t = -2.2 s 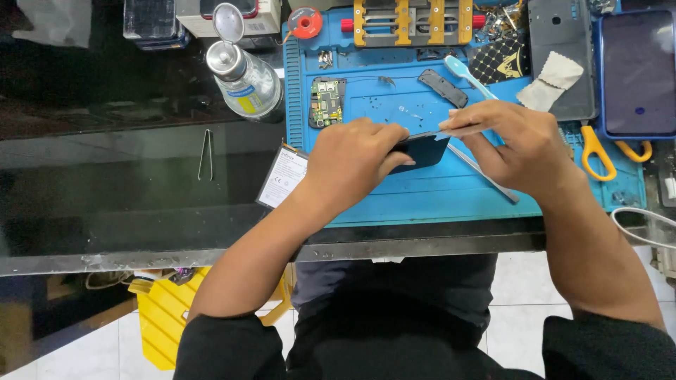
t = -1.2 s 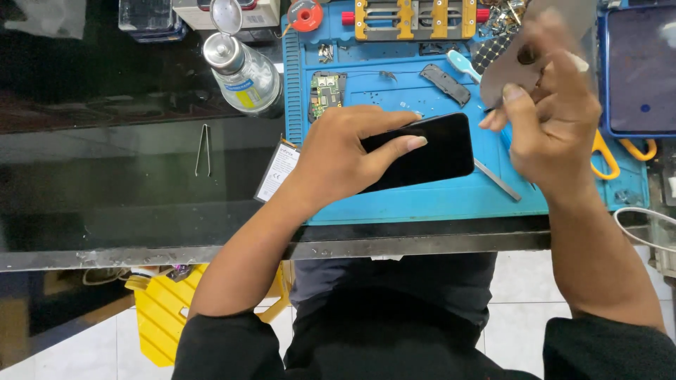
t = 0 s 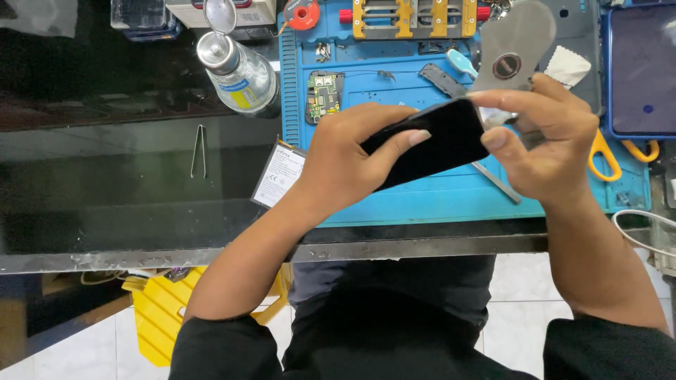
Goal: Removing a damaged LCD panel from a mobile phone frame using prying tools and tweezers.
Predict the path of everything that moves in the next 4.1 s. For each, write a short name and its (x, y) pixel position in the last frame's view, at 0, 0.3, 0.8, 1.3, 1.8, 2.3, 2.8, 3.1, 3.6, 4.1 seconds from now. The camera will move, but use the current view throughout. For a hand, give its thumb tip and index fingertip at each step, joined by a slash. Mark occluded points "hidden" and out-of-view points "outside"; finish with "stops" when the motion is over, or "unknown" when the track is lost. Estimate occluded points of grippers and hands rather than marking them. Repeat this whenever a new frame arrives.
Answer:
black phone frame: (423, 146) (425, 139) (432, 147) (468, 104) (488, 89) (491, 93) (422, 164) (421, 165) (423, 165) (423, 146)
black LCD panel: (423, 148) (425, 139) (432, 147) (468, 104) (488, 89) (491, 93) (423, 168) (421, 171) (423, 170) (423, 148)
curved flat metal pry tool: (512, 53) (468, 70) (468, 71) hidden hidden hidden (445, 104) (444, 106) (444, 106) (460, 76)
left hand: (420, 136)/(420, 115) (413, 120)/(410, 120) (420, 125)/(415, 130) (423, 134)/(426, 112) (425, 148)/(432, 123) (428, 151)/(434, 131) (423, 139)/(415, 115) (424, 147)/(412, 124) (424, 151)/(414, 125) (413, 125)/(408, 106)
right hand: (488, 136)/(479, 96) (457, 129)/(459, 147) (469, 122)/(468, 146) (503, 86)/(501, 119) (527, 81)/(515, 99) (527, 85)/(521, 117) (450, 167)/(459, 166) (449, 169)/(456, 162) (450, 169)/(454, 160) (451, 146)/(460, 141)

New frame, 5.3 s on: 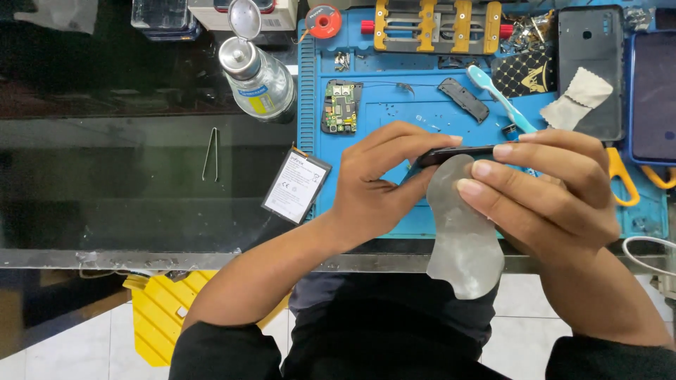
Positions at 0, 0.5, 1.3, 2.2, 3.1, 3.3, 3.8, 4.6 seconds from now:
black phone frame: (449, 154) (446, 140) (440, 174) (431, 142) (434, 142) (432, 137) (428, 141) (454, 160)
black LCD panel: (435, 159) (431, 147) (440, 181) (428, 146) (429, 147) (428, 143) (423, 189) (457, 162)
curved flat metal pry tool: (465, 227) (471, 213) (506, 147) (478, 199) (476, 203) (472, 200) (482, 194) (504, 87)
left hand: (443, 158)/(455, 143) (442, 152)/(449, 129) (449, 154)/(448, 118) (448, 153)/(451, 120) (447, 153)/(453, 124) (445, 150)/(450, 120) (440, 148)/(447, 118) (461, 164)/(442, 118)
right hand: (473, 184)/(467, 186) (462, 170)/(461, 164) (482, 131)/(470, 117) (474, 158)/(464, 147) (476, 159)/(468, 154) (466, 154)/(461, 145) (454, 151)/(458, 133) (477, 123)/(477, 117)

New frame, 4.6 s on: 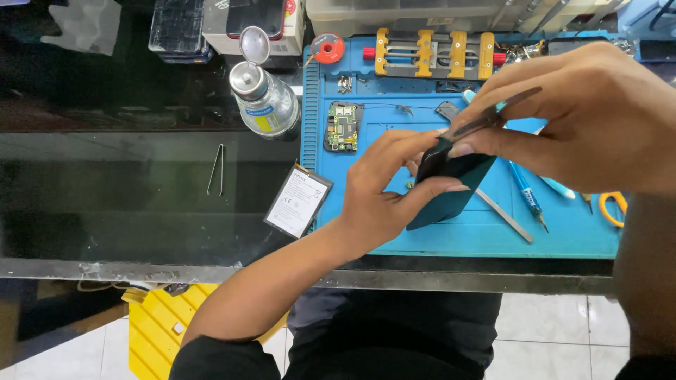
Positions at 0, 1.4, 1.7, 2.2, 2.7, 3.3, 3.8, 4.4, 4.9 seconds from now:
black phone frame: (449, 179) (457, 182) (465, 193) (432, 166) (419, 163) (372, 197) (387, 202) (378, 203) (379, 201)
black LCD panel: (452, 182) (460, 187) (467, 198) (432, 168) (419, 166) hidden hidden hidden hidden
curved flat metal pry tool: (491, 114) (570, 50) (581, 66) (537, 105) (545, 113) (540, 119) stops
left hand: (457, 184)/(438, 140) (445, 182)/(419, 167) (453, 202)/(428, 188) (413, 152)/(385, 139) (407, 146)/(389, 128) (466, 203)/(483, 219) (477, 202)/(478, 212) (469, 196)/(470, 208) (468, 196)/(466, 210)
right hand: (470, 145)/(471, 140) (541, 87)/(539, 60) (544, 114)/(544, 93) (539, 143)/(550, 115) (555, 133)/(567, 109) (550, 132)/(579, 105) (500, 212)/(508, 204) (484, 214)/(494, 210) (479, 213)/(486, 211)

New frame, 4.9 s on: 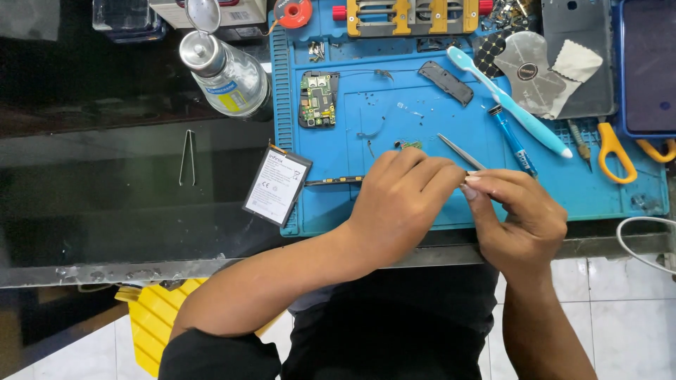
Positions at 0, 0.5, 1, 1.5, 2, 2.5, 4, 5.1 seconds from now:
black phone frame: (357, 180) (358, 179) (396, 176) (392, 178) (392, 179) (390, 179) (371, 173) (368, 104)
black LCD panel: hidden hidden (399, 179) (395, 182) (394, 183) (393, 184) (372, 180) (378, 107)
left hand: (450, 168)/(449, 183) (446, 180)/(476, 157) (357, 189)/(357, 168) (351, 185)/(358, 168) (347, 186)/(359, 170) (347, 187)/(360, 171) (341, 197)/(314, 158) (376, 163)/(345, 21)
right hand: (466, 185)/(472, 182) (467, 180)/(472, 181) (461, 178)/(470, 179) (447, 181)/(450, 182) (437, 183)/(439, 184) (433, 185)/(434, 184) (422, 177)/(428, 174) (426, 104)/(432, 35)

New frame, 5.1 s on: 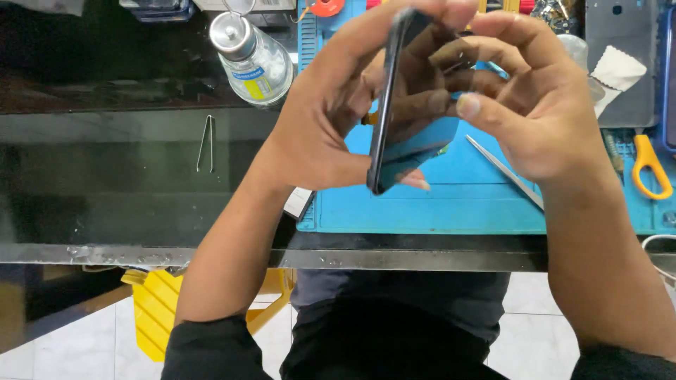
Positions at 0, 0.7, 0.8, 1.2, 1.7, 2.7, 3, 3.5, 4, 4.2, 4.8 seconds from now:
black phone frame: (407, 100) (436, 97) (435, 98) (426, 86) (424, 83) (423, 87) (416, 109) (386, 73) (392, 73) (395, 74) (398, 69)
black LCD panel: (417, 103) (438, 103) (437, 102) (426, 94) (424, 93) (424, 99) (418, 110) (389, 71) (394, 71) (398, 72) (400, 67)
left hand: (414, 163)/(401, 8) (389, 133)/(438, 97) (391, 131)/(439, 94) (415, 133)/(425, 70) (414, 133)/(421, 65) (414, 143)/(416, 65) (415, 170)/(404, 54) (393, 108)/(390, 35) (395, 96)/(383, 28) (392, 94)/(381, 30) (348, 31)/(392, 39)
right hand: (463, 103)/(479, 31) (477, 77)/(536, 25) (479, 70)/(524, 28) (481, 70)/(517, 32) (484, 66)/(525, 30) (474, 76)/(506, 42) (465, 101)/(483, 70) (440, 180)/(441, 65) (436, 177)/(436, 77) (435, 179)/(442, 68) (468, 160)/(445, 78)

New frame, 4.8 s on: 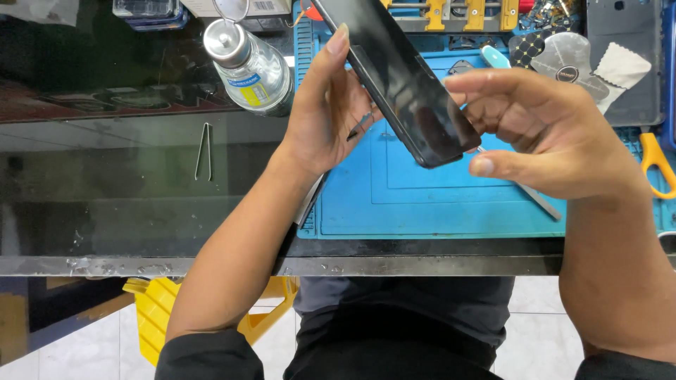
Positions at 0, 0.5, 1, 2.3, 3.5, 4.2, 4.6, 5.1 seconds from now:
black phone frame: (399, 76) (402, 93) (404, 92) (404, 82) (409, 91) (387, 69) (389, 70) (396, 81)
black LCD panel: (401, 74) (407, 87) (410, 84) (430, 62) (460, 45) (480, 30) (486, 28) (486, 31)
left hand: (347, 39)/(392, 46) (347, 48)/(394, 46) (347, 46)/(377, 8) (360, 45)/(385, 37) (362, 49)/(370, 47) (340, 37)/(333, 31) (337, 40)/(329, 35) (350, 43)/(354, 38)
right hand: (472, 168)/(447, 84) (468, 156)/(454, 111) (478, 143)/(460, 105) (507, 97)/(489, 65) (542, 56)/(541, 43) (569, 57)/(567, 42) (575, 51)/(585, 16) (576, 45)/(576, 15)

